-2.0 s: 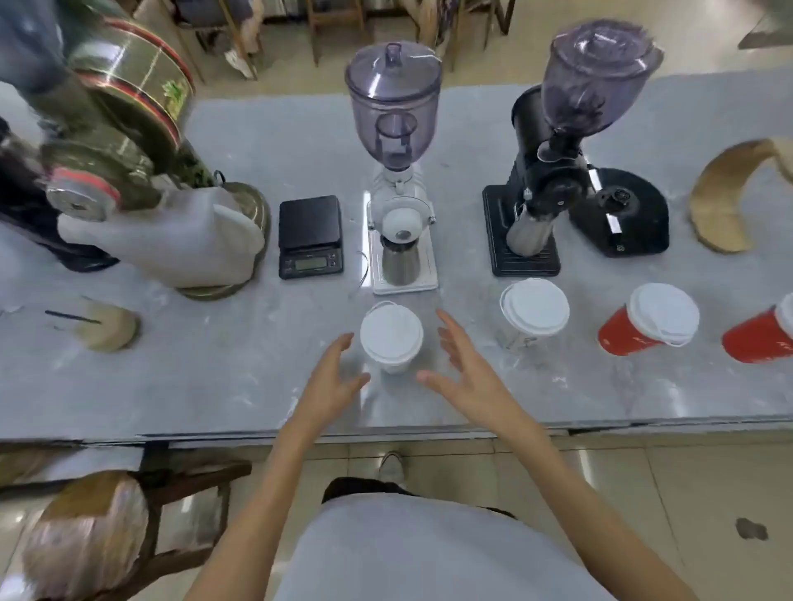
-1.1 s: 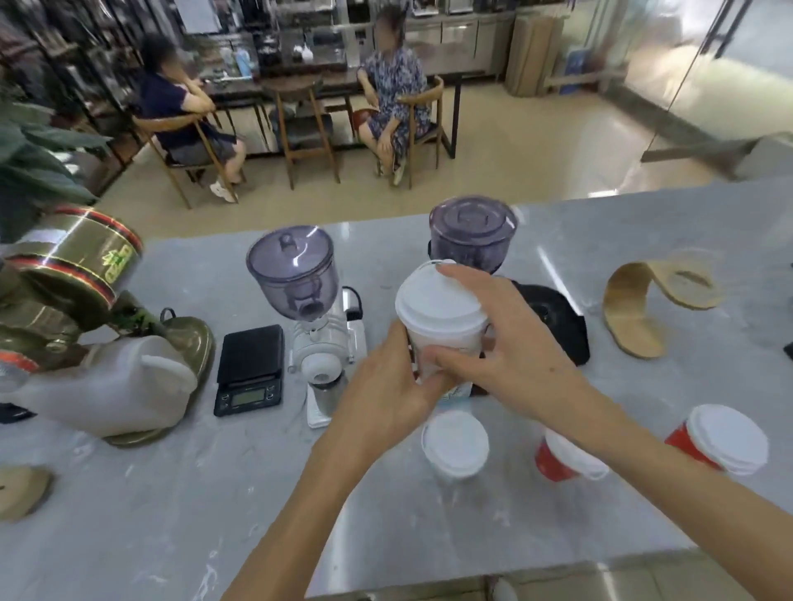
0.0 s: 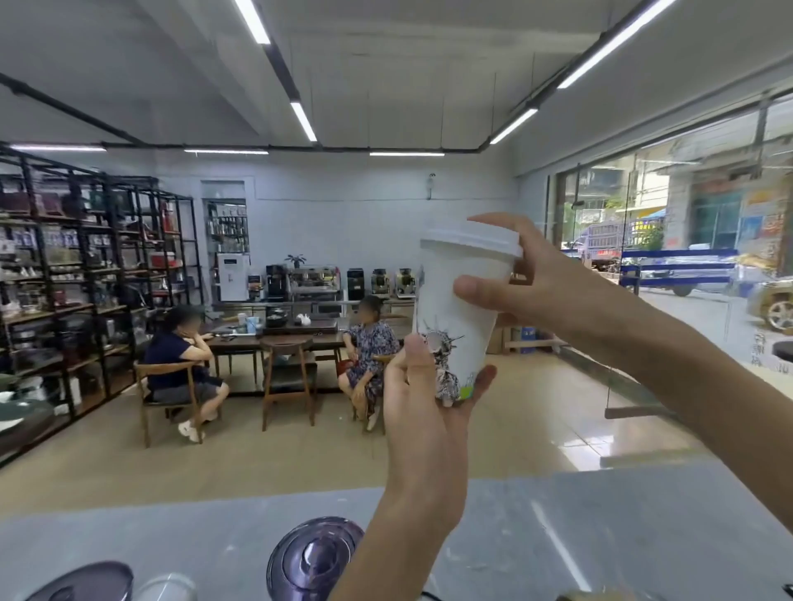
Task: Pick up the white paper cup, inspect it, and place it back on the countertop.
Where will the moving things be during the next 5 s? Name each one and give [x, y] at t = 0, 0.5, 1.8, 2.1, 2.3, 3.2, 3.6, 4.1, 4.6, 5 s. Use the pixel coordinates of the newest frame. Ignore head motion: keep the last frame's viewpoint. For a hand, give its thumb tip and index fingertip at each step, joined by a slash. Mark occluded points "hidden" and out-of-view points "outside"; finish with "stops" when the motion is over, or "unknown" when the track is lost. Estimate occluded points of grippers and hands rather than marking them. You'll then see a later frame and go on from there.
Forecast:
white paper cup with lid: [461, 312] [464, 318] [469, 314] [472, 310] [490, 320] [521, 365] [495, 458] outside outside outside
left hand: [417, 333]/[443, 326] [422, 328]/[485, 326] [436, 336]/[470, 324] [502, 343]/[442, 332] [442, 340]/[484, 324] [519, 392]/[485, 356] [516, 501]/[487, 432] outside/[450, 592] outside outside
right hand: [464, 286]/[461, 220] [466, 287]/[448, 237] [492, 280]/[467, 210] [487, 268]/[482, 205] [495, 266]/[480, 215] [521, 341]/[509, 280] [490, 476]/[481, 408] outside/[460, 561] outside outside

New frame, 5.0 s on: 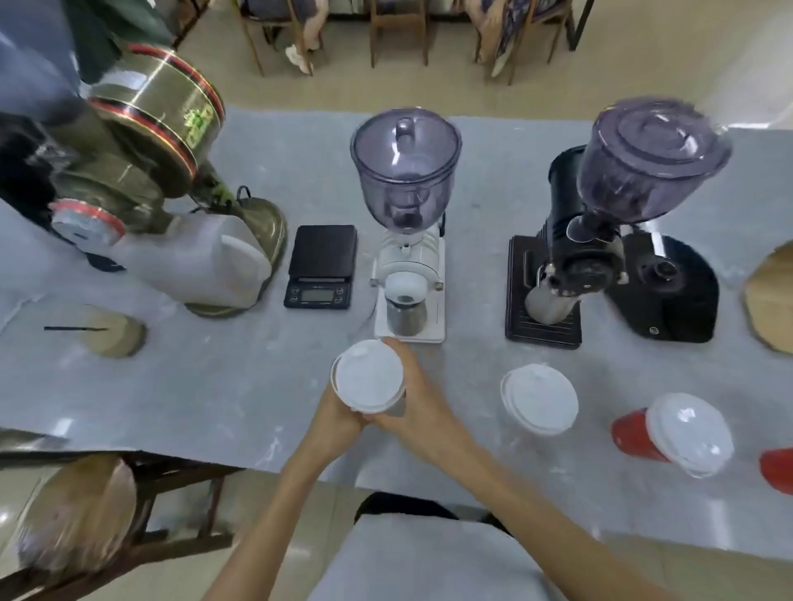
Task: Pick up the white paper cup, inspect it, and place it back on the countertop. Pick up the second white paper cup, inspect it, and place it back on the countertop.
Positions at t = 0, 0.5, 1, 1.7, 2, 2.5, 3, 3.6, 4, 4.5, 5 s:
white paper cup with lid: [369, 379] [356, 392] stops
white paper cup with lid: [537, 399] [537, 399] [537, 399] outside hidden hidden hidden hidden hidden hidden hidden
left hand: [376, 408]/[378, 365] [361, 424]/[349, 373] [505, 464]/[487, 397] outside/[758, 231] unknown
right hand: [359, 411]/[383, 339] [357, 432]/[383, 358] [521, 433]/[539, 358] outside unknown

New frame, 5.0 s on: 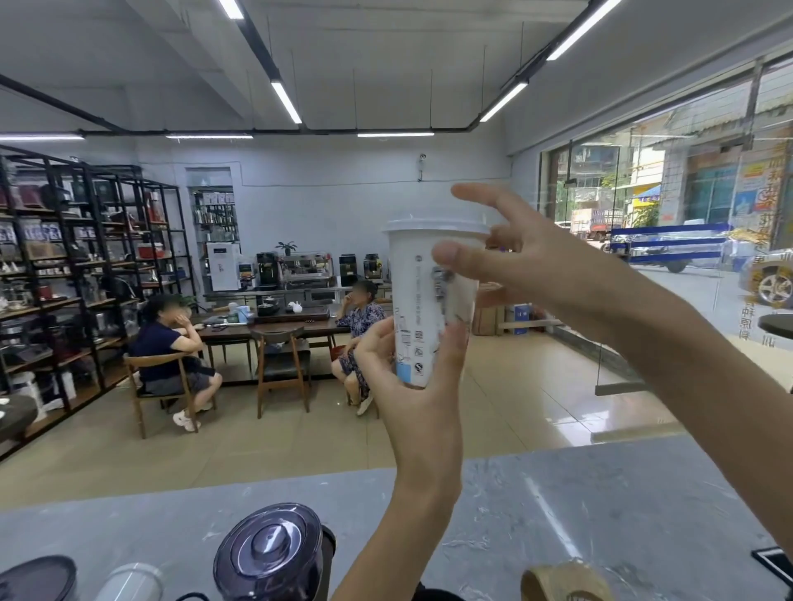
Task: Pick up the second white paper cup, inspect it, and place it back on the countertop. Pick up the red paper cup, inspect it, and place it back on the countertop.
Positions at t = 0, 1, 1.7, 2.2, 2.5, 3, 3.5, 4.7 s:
white paper cup with lid: [434, 301] [312, 376] outside outside outside outside stops
red paper cup with lid: outside outside outside outside outside outside outside [597, 243]
left hand: [465, 322]/[408, 313] [383, 431]/[304, 403] outside outside outside outside outside [571, 265]/[625, 277]
right hand: [443, 251]/[445, 184] [297, 374]/[333, 244] outside outside outside outside outside [609, 196]/[581, 179]

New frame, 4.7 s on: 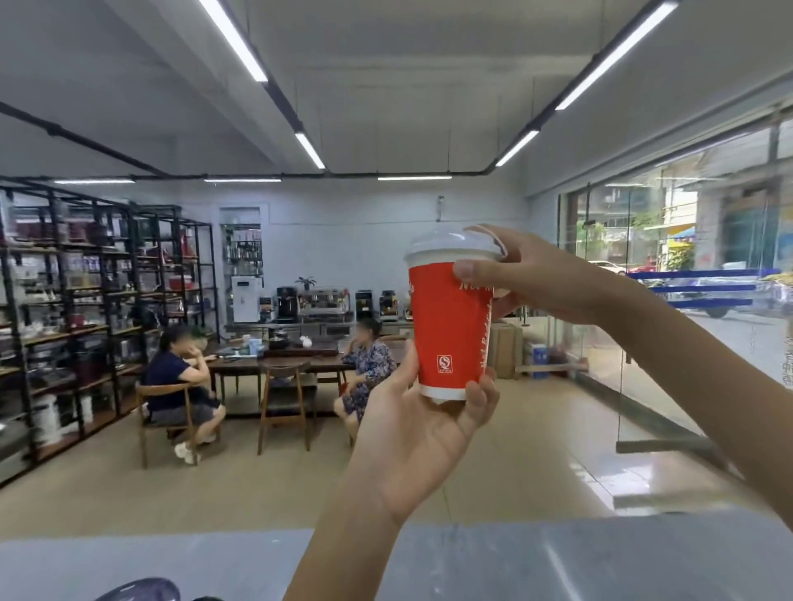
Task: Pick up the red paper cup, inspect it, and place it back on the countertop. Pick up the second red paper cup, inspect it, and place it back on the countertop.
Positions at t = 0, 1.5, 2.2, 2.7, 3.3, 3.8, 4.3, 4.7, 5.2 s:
red paper cup with lid: [451, 316] [459, 291] [469, 279] [465, 304] [310, 559] outside outside outside outside
left hand: [424, 338]/[492, 353] [480, 335]/[419, 315] [427, 318]/[478, 316] [481, 357]/[430, 329] outside/[287, 540] outside outside outside outside
right hand: [453, 267]/[435, 248] [448, 260]/[476, 183] [479, 234]/[461, 190] [455, 262]/[465, 190] outside/[344, 421] unknown

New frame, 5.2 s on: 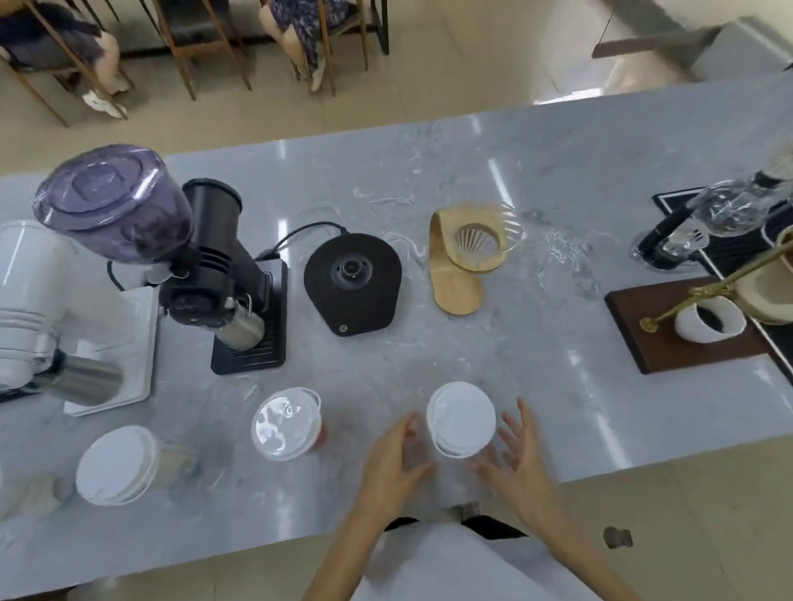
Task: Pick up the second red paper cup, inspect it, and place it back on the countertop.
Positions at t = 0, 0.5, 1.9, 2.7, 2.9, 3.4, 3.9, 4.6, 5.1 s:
red paper cup with lid: [461, 421] [523, 288] hidden hidden hidden hidden hidden hidden [604, 190]
left hand: [439, 461]/[421, 417] [539, 332]/[483, 264] unknown
right hand: [470, 462]/[510, 402] [518, 330]/[508, 248] unknown

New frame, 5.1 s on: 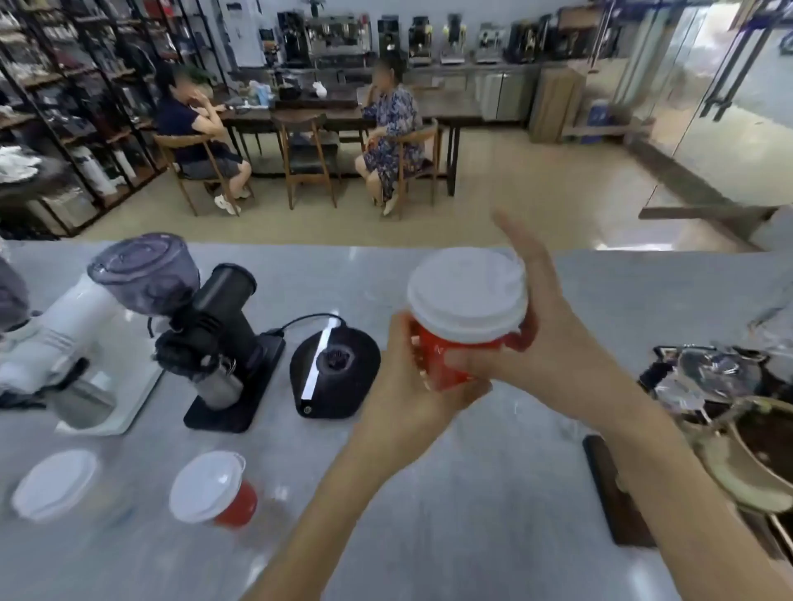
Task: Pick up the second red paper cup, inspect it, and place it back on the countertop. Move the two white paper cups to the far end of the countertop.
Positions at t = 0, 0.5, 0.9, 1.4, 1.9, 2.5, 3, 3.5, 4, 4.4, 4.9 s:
white paper cup with lid: hidden outside outside outside outside outside [75, 369] [238, 215] [334, 265] [326, 276] [299, 253]
white paper cup with lid: [68, 489] [68, 489] [68, 489] [68, 489] [68, 489] [68, 489] [82, 460] [393, 219] [410, 264] [412, 274] [378, 248]
red paper cup with lid: [465, 313] [446, 530] [406, 485] [416, 491] stops
left hand: [491, 383]/[447, 307] [437, 561]/[459, 541] [426, 515]/[408, 465] [363, 525]/[357, 494] outside outside/[8, 440] unknown
right hand: [442, 363]/[491, 216] [426, 596]/[445, 494] [386, 529]/[412, 454] [404, 576]/[426, 521] outside [9, 532]/[50, 441] [42, 469]/[37, 406] [380, 215]/[366, 180] [404, 265]/[405, 241] [407, 278]/[404, 248] [365, 185]/[382, 148]

